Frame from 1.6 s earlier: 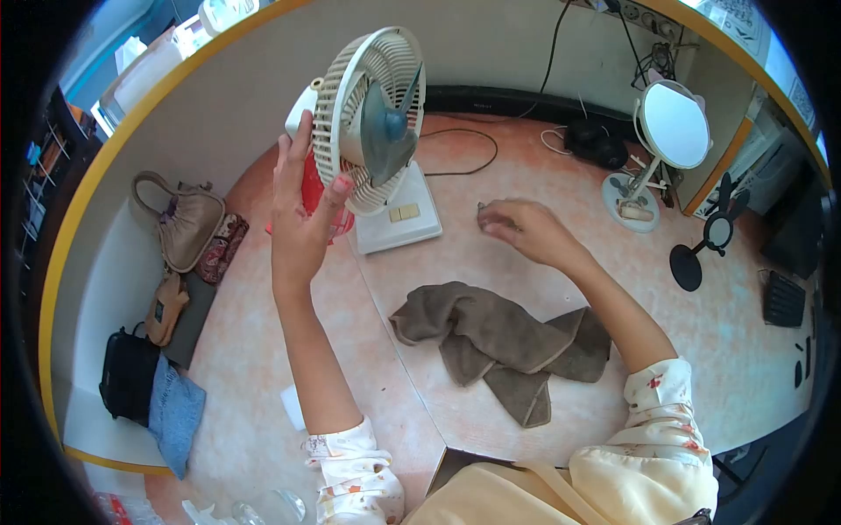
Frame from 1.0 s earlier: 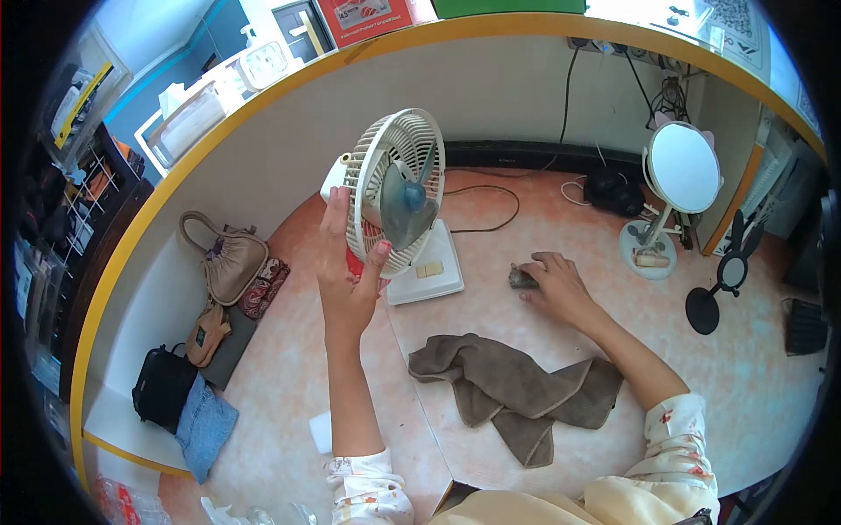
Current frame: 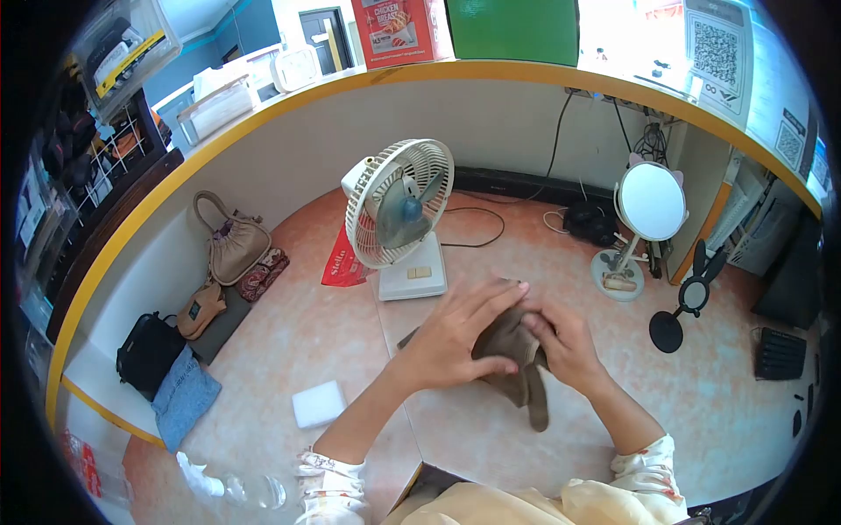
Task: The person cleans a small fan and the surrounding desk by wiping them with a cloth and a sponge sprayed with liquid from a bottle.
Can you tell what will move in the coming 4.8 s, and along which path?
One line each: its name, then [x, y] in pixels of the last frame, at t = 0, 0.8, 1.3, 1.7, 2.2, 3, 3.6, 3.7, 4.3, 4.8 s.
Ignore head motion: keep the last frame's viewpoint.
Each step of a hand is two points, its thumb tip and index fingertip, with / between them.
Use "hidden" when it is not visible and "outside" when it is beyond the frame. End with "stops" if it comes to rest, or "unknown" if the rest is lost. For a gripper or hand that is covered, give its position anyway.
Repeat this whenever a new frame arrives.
brown cloth: [507, 348] [498, 370] [481, 391] [504, 390] [519, 380] [468, 218] [402, 194] [396, 216] [444, 229] [442, 250]
left hand: [508, 349]/[516, 286] [481, 361]/[488, 323] [460, 353]/[459, 344] [527, 395]/[498, 345] [502, 346]/[523, 345] [370, 216]/[337, 188] [360, 226]/[358, 213] [359, 223]/[357, 207] [357, 219]/[346, 194] [360, 218]/[343, 194]
right hand: [523, 323]/[520, 311] [533, 356]/[533, 337] [519, 397]/[513, 364] [528, 349]/[532, 337] [553, 333]/[520, 328] [450, 140]/[446, 131] [354, 215]/[349, 203] [368, 195]/[366, 181] [456, 155]/[451, 150] [457, 200]/[448, 194]

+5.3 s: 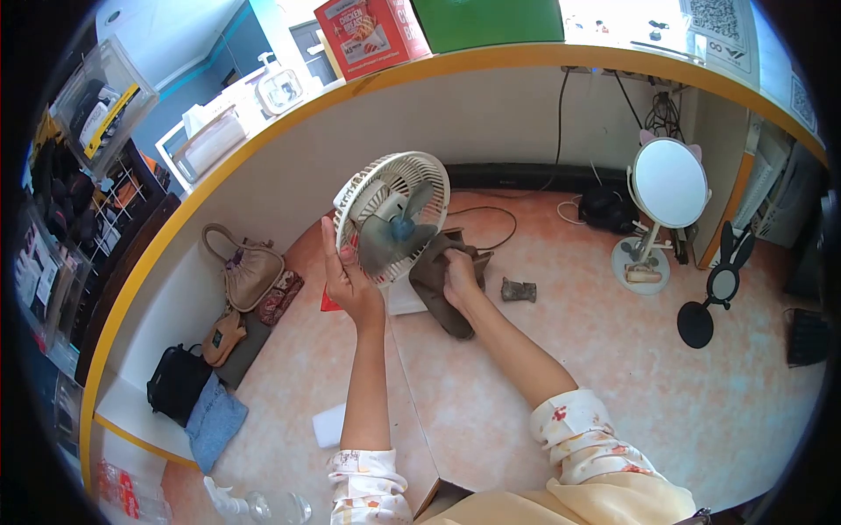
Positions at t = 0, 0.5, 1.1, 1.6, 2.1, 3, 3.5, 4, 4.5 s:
brown cloth: [440, 278] [432, 308] [404, 362] [380, 396] [348, 323] [382, 334] [357, 322] [370, 329] [373, 330]
left hand: [344, 247]/[327, 221] [346, 246]/[326, 221] [335, 330]/[347, 297] [326, 359]/[344, 359] [357, 276]/[353, 266] [367, 304]/[365, 297] [342, 272]/[340, 265] [345, 292]/[344, 288] [361, 292]/[366, 296]
right hand: [442, 248]/[433, 245] [398, 287]/[389, 284] [417, 326]/[390, 322] [451, 293]/[455, 298] [397, 154]/[397, 153] [397, 156]/[395, 160] [396, 155]/[398, 158] [400, 153]/[400, 158] [391, 157]/[393, 160]

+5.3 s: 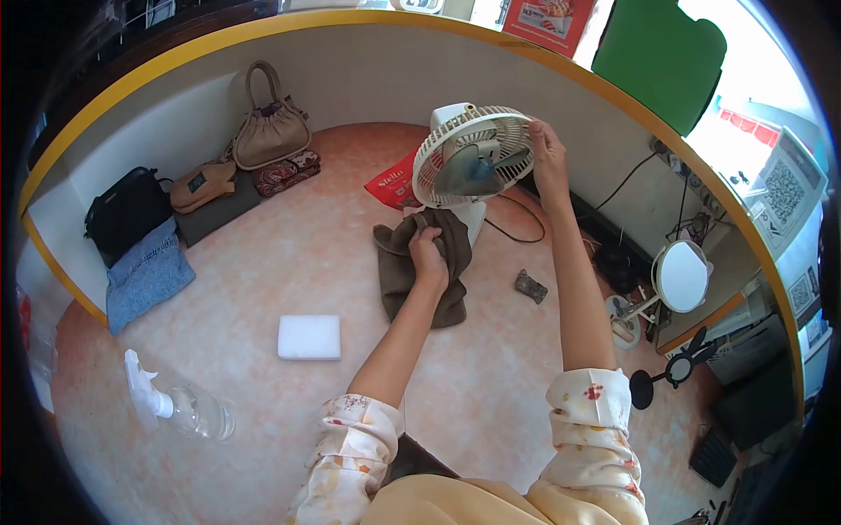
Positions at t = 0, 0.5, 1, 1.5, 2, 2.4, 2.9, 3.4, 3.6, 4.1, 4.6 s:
brown cloth: [420, 266] [441, 263] [466, 295] [484, 353] [611, 391] [547, 383] [515, 321] [538, 363] [542, 341] [484, 398] outside
small dirty grey sponge: [531, 286] [531, 286] [531, 286] [531, 286] [531, 286] [531, 286] [531, 286] [531, 286] [531, 286] [409, 446] outside
left hand: [434, 228]/[434, 221] [467, 223]/[468, 220] [476, 288]/[489, 274] [449, 332]/[444, 298] [519, 273]/[525, 264] [495, 229]/[500, 223] [494, 209]/[495, 207] [512, 227]/[513, 215] [518, 323]/[518, 305] [430, 456]/[458, 425] outside
right hand: [534, 121]/[523, 120] [533, 122]/[524, 119] [533, 238]/[533, 200] [506, 348]/[499, 326] [651, 338]/[656, 312] [571, 304]/[587, 289] [518, 239]/[519, 222] [528, 281]/[520, 268] [569, 274]/[565, 262] [467, 310]/[456, 294] [458, 510]/[432, 510]

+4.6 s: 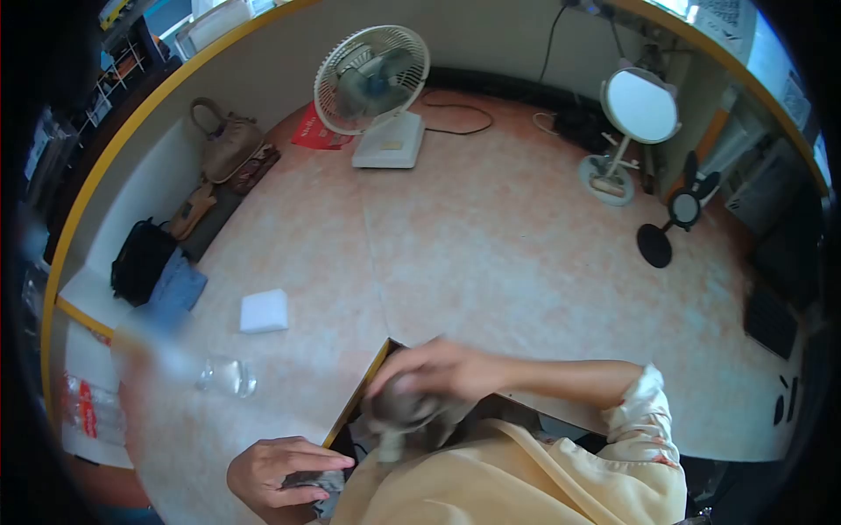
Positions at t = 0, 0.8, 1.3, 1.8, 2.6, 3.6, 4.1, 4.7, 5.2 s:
brown cloth: [410, 413] [439, 290] [466, 387] [470, 383] [408, 442] [523, 218] [445, 405] [424, 414] [455, 374]
small dirty grey sponge: [319, 487] [338, 451] [304, 449] [330, 442] [346, 429] [326, 410] [318, 416] [325, 407] [329, 402]
left hand: [328, 493]/[337, 462] [343, 465]/[341, 424] [308, 470]/[291, 424] [335, 461]/[329, 413] [350, 448]/[351, 398] [330, 419]/[327, 373] [315, 424]/[309, 375] [324, 419]/[317, 371] [333, 409]/[328, 366]
right hand: [403, 388]/[376, 389] [375, 217]/[363, 200] [476, 342]/[450, 339] [465, 351]/[438, 340] [441, 444]/[426, 444] [556, 166]/[558, 147] [432, 371]/[401, 369] [454, 401]/[429, 410] [456, 329]/[427, 334]

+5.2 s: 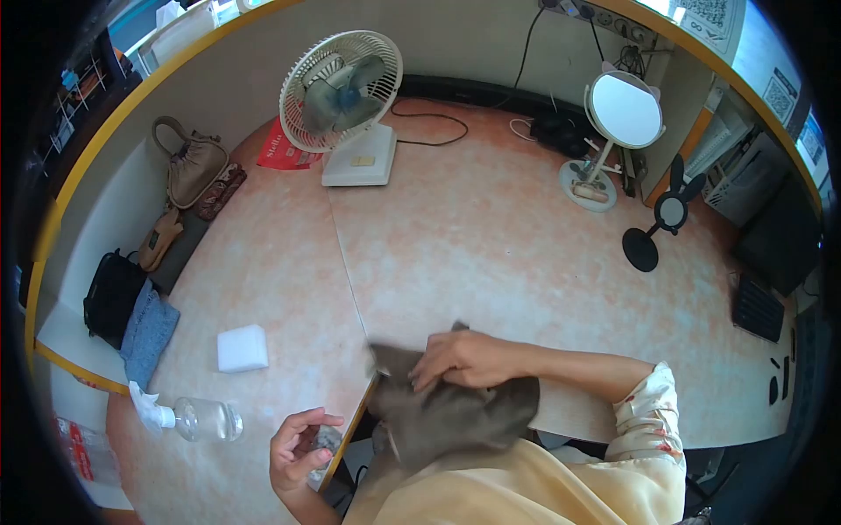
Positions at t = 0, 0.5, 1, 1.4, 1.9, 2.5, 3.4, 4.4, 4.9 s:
brown cloth: [453, 407] [424, 222] [438, 404] [468, 275] [360, 523] [370, 503] [550, 307] [521, 291] [521, 291]
small dirty grey sponge: [325, 446] [334, 429] [318, 429] [303, 449] outside outside [386, 396] [390, 66] [309, 40]
left hand: [331, 456]/[318, 412] [341, 436]/[330, 399] [323, 437]/[309, 398] [307, 458]/[287, 415] outside outside [401, 391]/[406, 344] [288, 96]/[268, 90] [288, 96]/[280, 87]
right hand: [449, 360]/[419, 368] [417, 166]/[407, 152] [425, 390]/[418, 401] [481, 228]/[468, 210] [352, 523]/outside [370, 514]/outside [578, 250]/[568, 227] [397, 64]/[394, 49] [314, 39]/[302, 33]

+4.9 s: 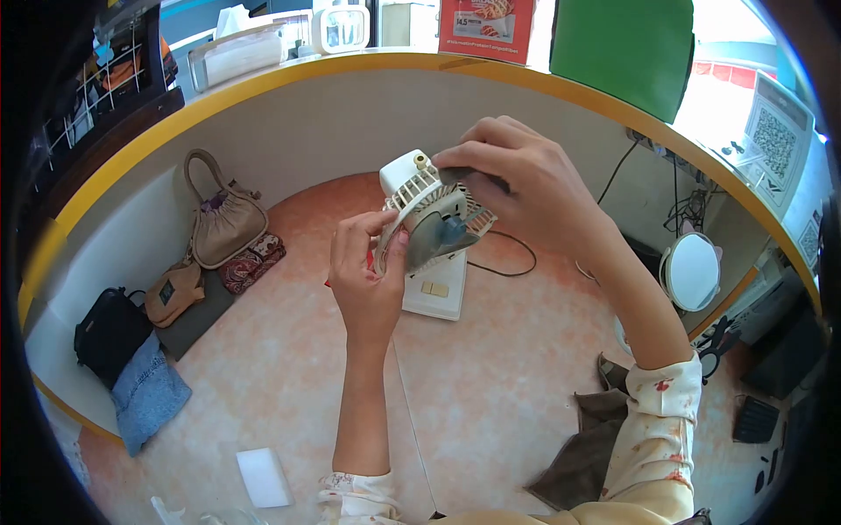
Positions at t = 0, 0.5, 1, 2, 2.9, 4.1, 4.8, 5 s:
small white desk fan: [431, 230] [428, 233] [442, 225] [433, 212] [428, 216] stops
small dirty grey sponge: [463, 176] [433, 175] [527, 160] [428, 240] [409, 258] [414, 300] [412, 289] [448, 259]
left hand: [403, 233]/[394, 216] [395, 232]/[393, 218] [394, 230]/[392, 217] [401, 270]/[391, 238] [376, 259]/[399, 238] [379, 258]/[399, 236] [379, 261]/[404, 243] [382, 259]/[407, 237]
right hand: [470, 178]/[456, 162] [452, 189]/[446, 178] [527, 164]/[521, 157] [444, 244]/[445, 226] [422, 285]/[418, 263] [422, 294]/[419, 282] [421, 285]/[421, 273] [455, 253]/[460, 238]

